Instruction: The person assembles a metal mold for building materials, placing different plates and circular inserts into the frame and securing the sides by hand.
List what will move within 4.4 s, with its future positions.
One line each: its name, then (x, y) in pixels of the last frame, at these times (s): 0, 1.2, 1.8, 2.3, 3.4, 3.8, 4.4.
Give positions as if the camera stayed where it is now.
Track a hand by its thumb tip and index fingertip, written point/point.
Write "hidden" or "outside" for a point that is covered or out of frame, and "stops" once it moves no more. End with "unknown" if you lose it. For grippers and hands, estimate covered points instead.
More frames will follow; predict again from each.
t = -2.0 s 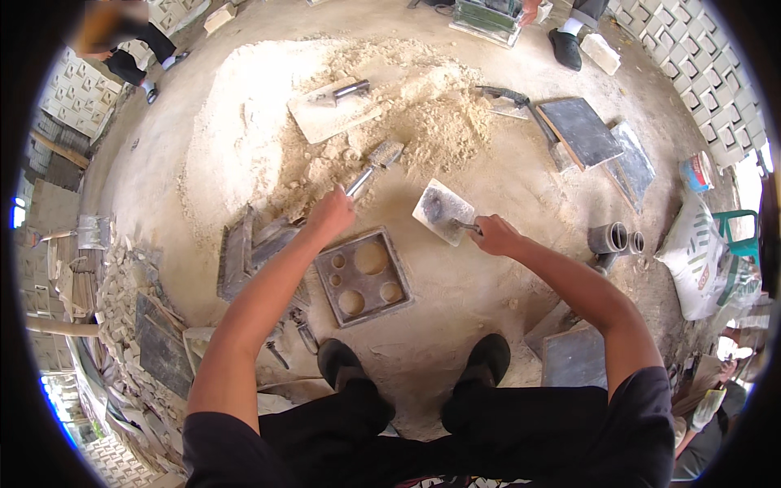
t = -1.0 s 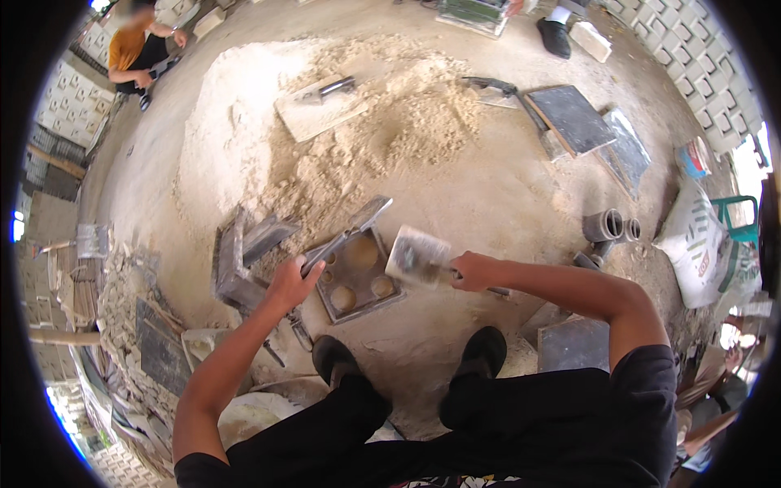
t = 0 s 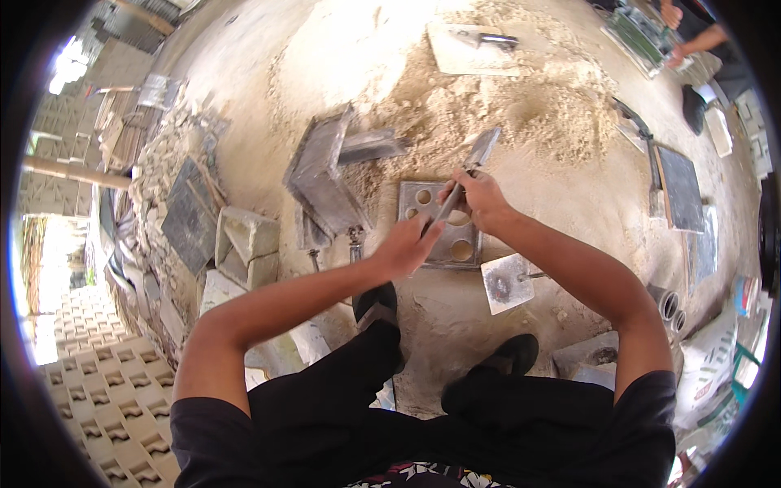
long-handled metal tamper with narrow flat head: (461, 185) (434, 243) stops
L-shaped metal mold half with loop clamp: (311, 177) (311, 177) (311, 177) (316, 182) (275, 177) (357, 158) (534, 196)
left hand: (435, 218)/(423, 226) (469, 157)/(470, 137) (482, 161)/(485, 143) (334, 169)/(312, 145) (273, 161)/(283, 111) (366, 132)/(381, 94) (538, 172)/(533, 160)
right hand: (456, 169)/(452, 184) (532, 183)/(534, 181) (649, 208)/(643, 216) (540, 170)/(541, 176) (461, 202)/(474, 188) (469, 172)/(473, 158) (596, 218)/(587, 206)

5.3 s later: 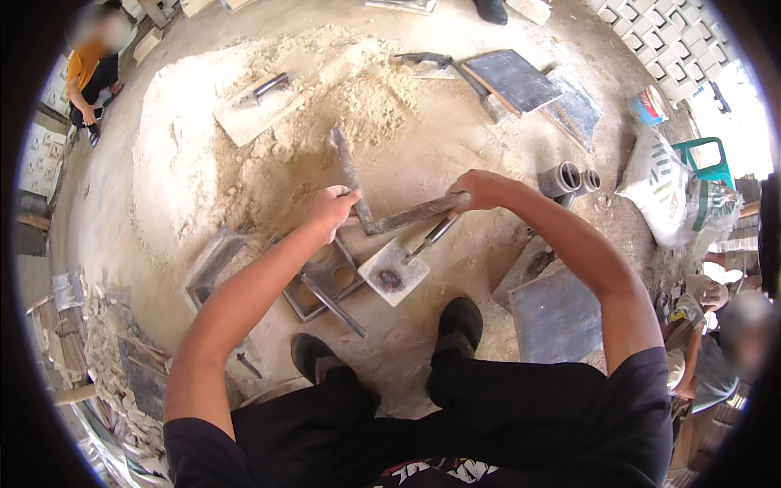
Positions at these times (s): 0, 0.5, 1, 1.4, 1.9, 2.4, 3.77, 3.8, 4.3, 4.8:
L-shaped metal mold half with bolt: (196, 288) (196, 288) (196, 288) (186, 282) (192, 133) (459, 58) (444, 113) (443, 112) (434, 113) (432, 114)
left hand: (361, 190)/(361, 196) (276, 203)/(281, 206) (188, 294)/(178, 295) (209, 305)/(212, 324) (194, 167)/(180, 193) (413, 75)/(393, 60) (330, 158)/(340, 137) (330, 158)/(339, 137) (333, 161)/(345, 143) (336, 168)/(343, 146)
right hand: (457, 218)/(457, 202) (387, 178)/(400, 172) (225, 241)/(221, 219) (234, 238)/(233, 229) (270, 142)/(308, 126) (474, 123)/(481, 118) (461, 168)/(474, 146) (462, 170)/(474, 146) (474, 177)/(483, 157) (466, 171)/(495, 156)

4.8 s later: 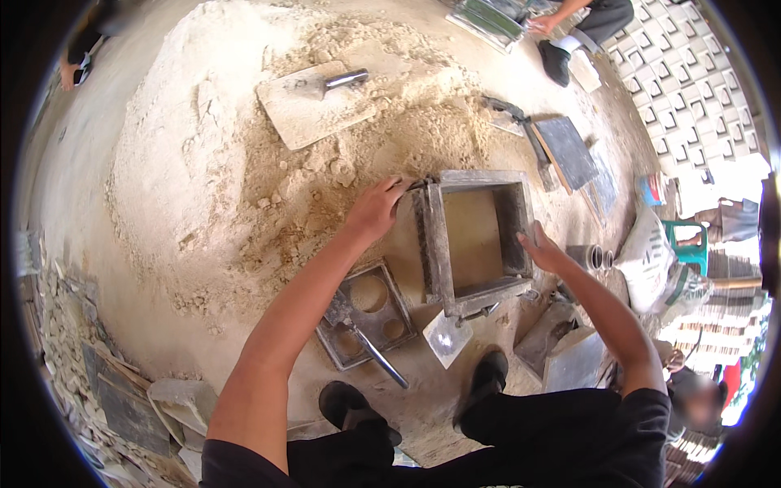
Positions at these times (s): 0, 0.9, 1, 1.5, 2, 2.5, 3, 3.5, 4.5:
L-shaped metal mold half with loop clamp: (445, 304) (428, 280) (423, 281) (418, 281) (445, 289) (429, 281) (429, 289) (441, 302) (436, 304)
left hand: (396, 203)/(410, 180) (486, 293)/(492, 268) (481, 294)/(486, 270) (469, 292)/(481, 268) (497, 289)/(520, 251) (478, 288)/(500, 261) (483, 291)/(500, 268) (466, 251)/(459, 223) (437, 243)/(425, 216)
right hand: (522, 238)/(540, 224) (525, 258)/(516, 257) (520, 250)/(515, 256) (513, 297)/(508, 279) (514, 285)/(505, 268) (513, 242)/(513, 243) (515, 251)/(517, 254) (523, 225)/(526, 214) (511, 239)/(524, 203)

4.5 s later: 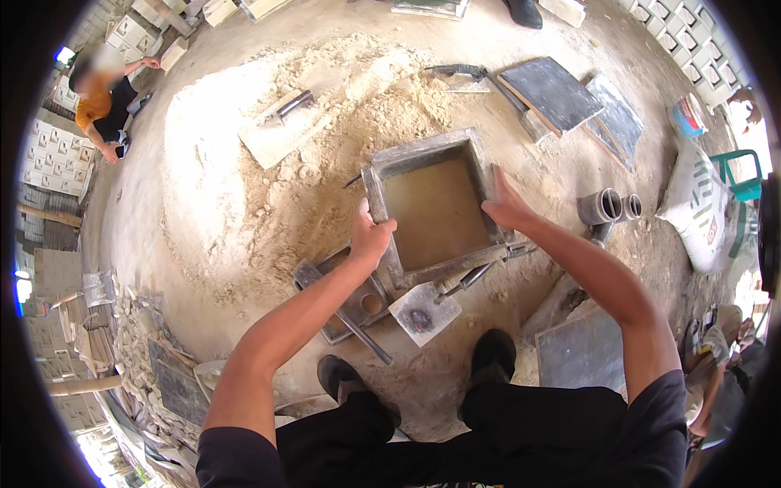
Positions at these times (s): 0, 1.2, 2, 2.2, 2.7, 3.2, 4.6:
long-handled metal tamper with narrow flat head: (344, 317) (341, 318) (266, 340) (279, 350) stops
square metal plate with round holes: (353, 300) (353, 300) (330, 300) (313, 314) (310, 297) (392, 269) (436, 203)
left hand: (394, 221)/(383, 199) (345, 292)/(329, 309) (276, 315)/(272, 327) (275, 309)/(265, 315) (238, 273)/(289, 274) (310, 213)/(341, 243) (392, 210)/(384, 182)
right hand: (486, 202)/(496, 162) (379, 287)/(373, 280) (368, 297)/(363, 289) (334, 309)/(345, 294) (348, 195)/(351, 281) (413, 287)/(426, 249) (407, 212)/(437, 228)

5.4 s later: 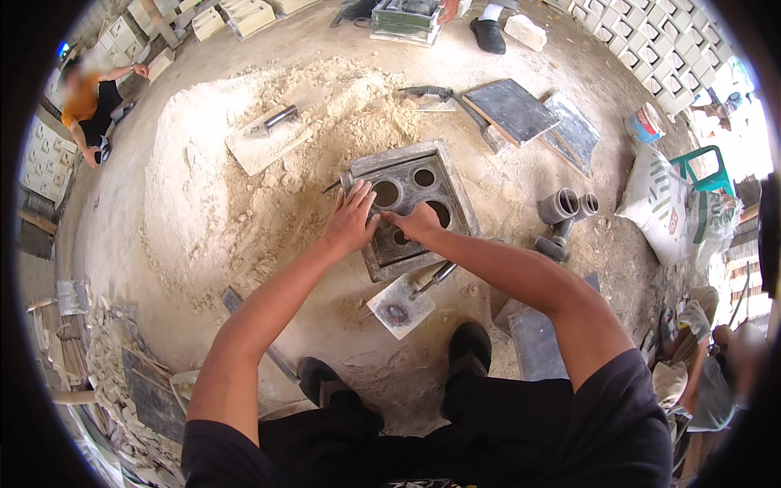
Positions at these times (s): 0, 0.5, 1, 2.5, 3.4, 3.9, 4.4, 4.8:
left hand: (379, 216)/(374, 192) (368, 212)/(355, 180) (369, 218)/(345, 189) (361, 211)/(350, 210) (353, 194)/(340, 193) (344, 177)/(335, 170) (346, 179)/(350, 199) (345, 179)/(346, 188)
right hand: (385, 217)/(412, 229) (384, 216)/(410, 229) (384, 221)/(411, 237) (405, 237)/(413, 231) (443, 188)/(455, 170) (387, 176)/(383, 155) (384, 178)/(381, 161) (379, 187)/(384, 161)

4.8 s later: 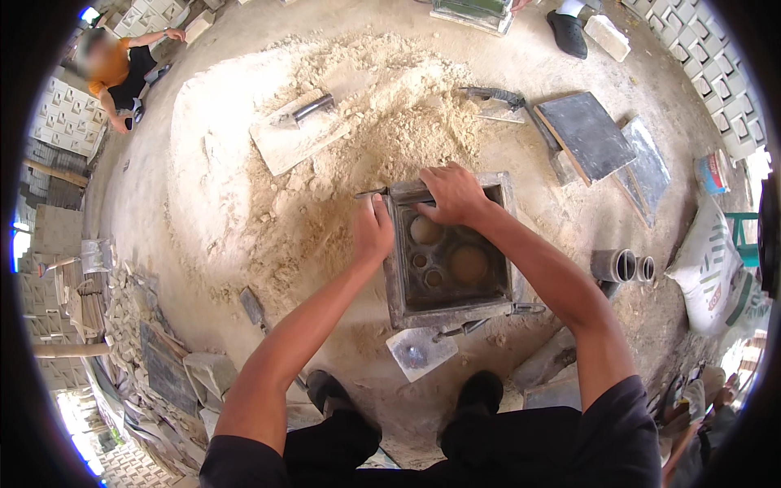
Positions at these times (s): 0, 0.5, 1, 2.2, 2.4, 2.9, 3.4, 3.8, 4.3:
left hand: (378, 196)/(378, 204) (381, 185)/(379, 184) (372, 184)/(372, 187) (371, 201)/(383, 186) (368, 202)/(382, 190) (374, 213)/(386, 191) (373, 208)/(387, 198) (377, 211)/(387, 189) (385, 206)/(388, 190)
right hand: (416, 211)/(426, 179) (418, 260)/(414, 174) (407, 250)/(407, 173) (412, 212)/(418, 173) (422, 203)/(420, 176) (430, 203)/(425, 182) (432, 203)/(423, 179) (432, 197)/(420, 181) (431, 195)/(417, 179)

